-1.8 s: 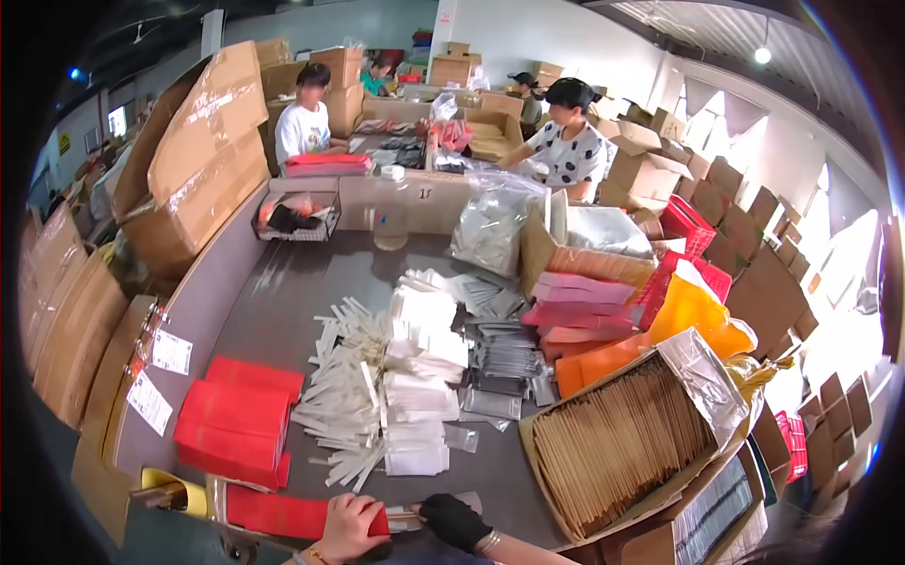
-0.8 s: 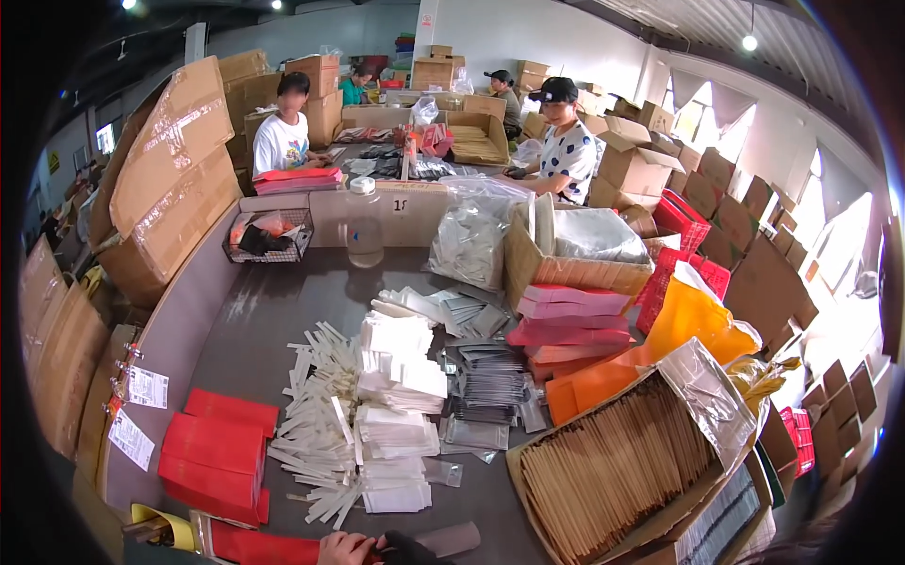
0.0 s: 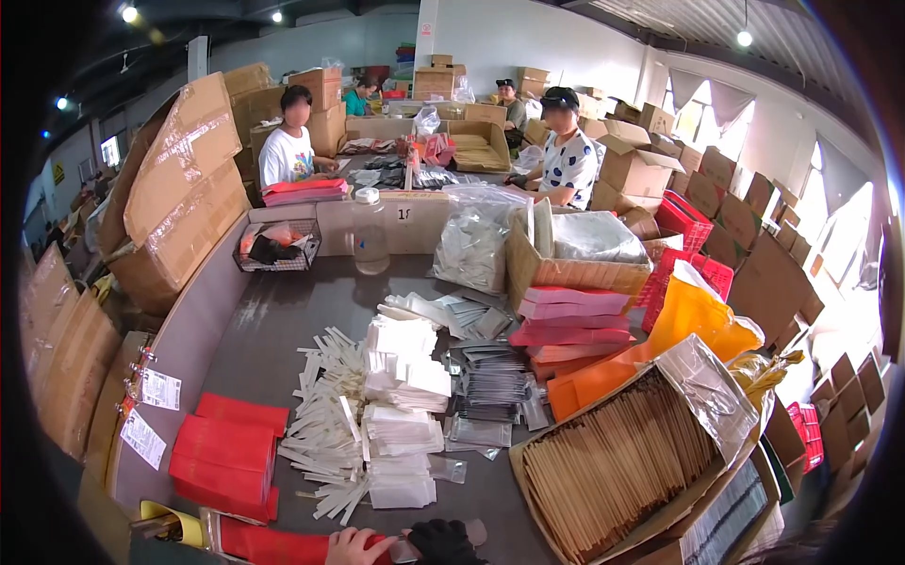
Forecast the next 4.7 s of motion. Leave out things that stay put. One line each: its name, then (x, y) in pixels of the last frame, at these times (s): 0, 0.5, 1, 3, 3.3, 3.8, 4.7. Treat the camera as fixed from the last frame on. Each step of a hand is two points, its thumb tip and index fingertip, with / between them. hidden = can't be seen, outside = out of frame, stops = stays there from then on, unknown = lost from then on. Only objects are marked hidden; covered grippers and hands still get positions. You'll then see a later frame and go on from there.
red paper sleeve: (301, 547) (300, 548) (300, 548) (261, 529) (199, 476) (216, 470) (216, 470)
flat rounded metal blade: (471, 534) (439, 540) (438, 539) (414, 548) (429, 536) stops
left hand: outside/(389, 540) (383, 564)/(390, 544) outside/(390, 545) (374, 556)/(369, 553) (262, 493)/(259, 491) (347, 454)/(325, 428) (366, 526)/(362, 510)
right hand: outside/(407, 537) (411, 560)/(405, 531) (409, 562)/(404, 531) (449, 564)/(454, 542) (459, 560)/(473, 539) (450, 560)/(471, 537) (452, 564)/(467, 536)

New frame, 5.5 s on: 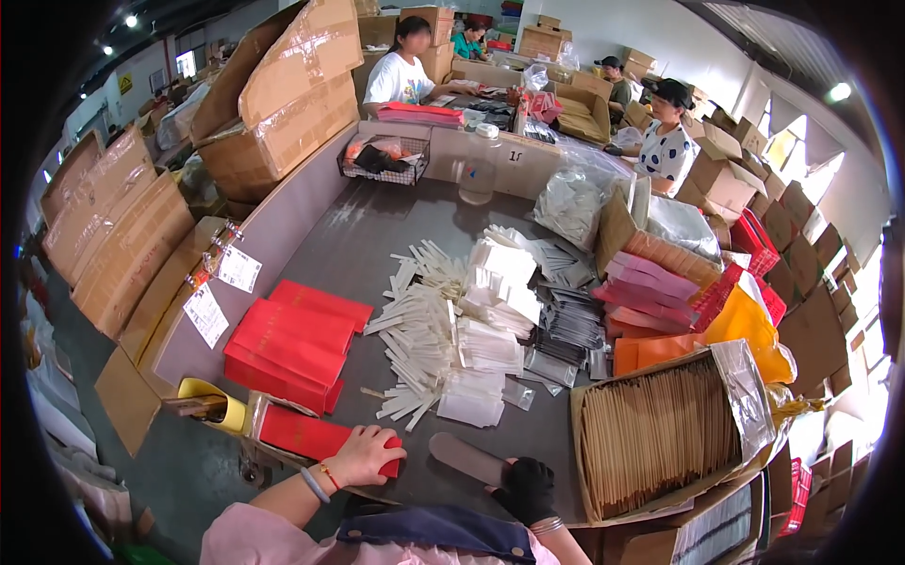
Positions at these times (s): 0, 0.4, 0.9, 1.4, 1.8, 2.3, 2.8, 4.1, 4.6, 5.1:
flat rounded metal blade: (470, 460) (458, 458) (449, 462) (448, 466) (432, 465) (445, 469) stops
pair of wooden chopsticks: hidden hidden hidden hidden hidden hidden hidden (508, 425) (459, 451) (442, 465)
folded white napkin: hidden hidden hidden hidden hidden hidden (469, 413) (444, 466) (438, 467) (438, 475)
left hand: (385, 478)/(402, 458) (408, 463)/(389, 427) (405, 460)/(381, 424) (406, 463)/(381, 424) (410, 462)/(386, 420) (413, 420)/(408, 416) (452, 425)/(456, 408) (427, 469)/(432, 459) (409, 478)/(412, 449) (418, 486)/(425, 449)
right hand: (488, 489)/(508, 467) (481, 486)/(500, 459) (475, 487)/(491, 457) (475, 491)/(489, 460) (447, 490)/(457, 457) (587, 455)/(603, 440) (642, 461)/(648, 457) (527, 460)/(525, 454) (499, 474)/(494, 460) (471, 473)/(468, 463)

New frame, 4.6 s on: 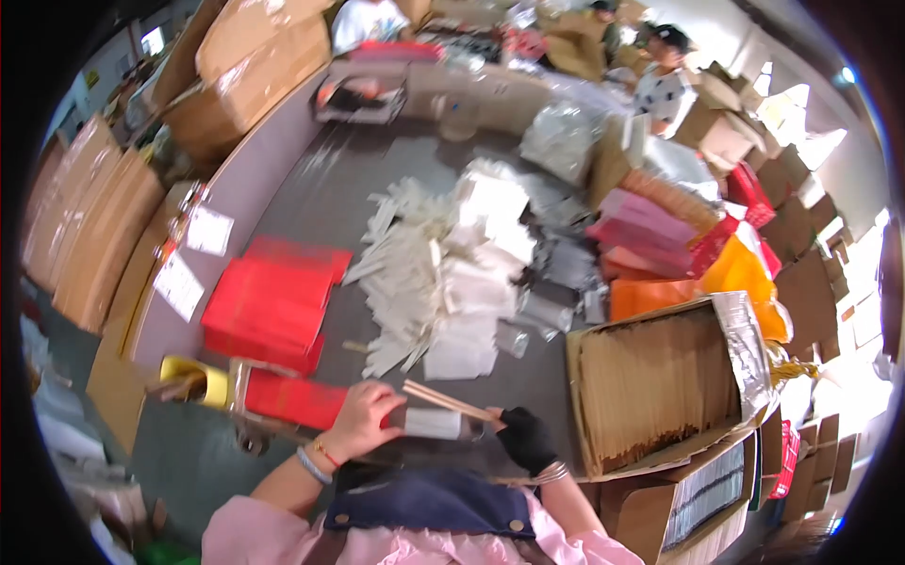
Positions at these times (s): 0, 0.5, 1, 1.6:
red paper sleeve: (318, 404) (325, 407) (330, 406) (266, 298)
flat rounded metal blade: (438, 425) (438, 425) (460, 413) (464, 399)
pair of wooden chopsticks: (452, 404) (435, 419) hidden hidden
left hand: (402, 436)/(403, 405) (411, 444)/(416, 404) (414, 430)/(430, 400) (342, 372)/(343, 357)
right hand: (496, 427)/(490, 412) (466, 426)/(463, 415) (445, 425)/(454, 397) (483, 432)/(504, 403)

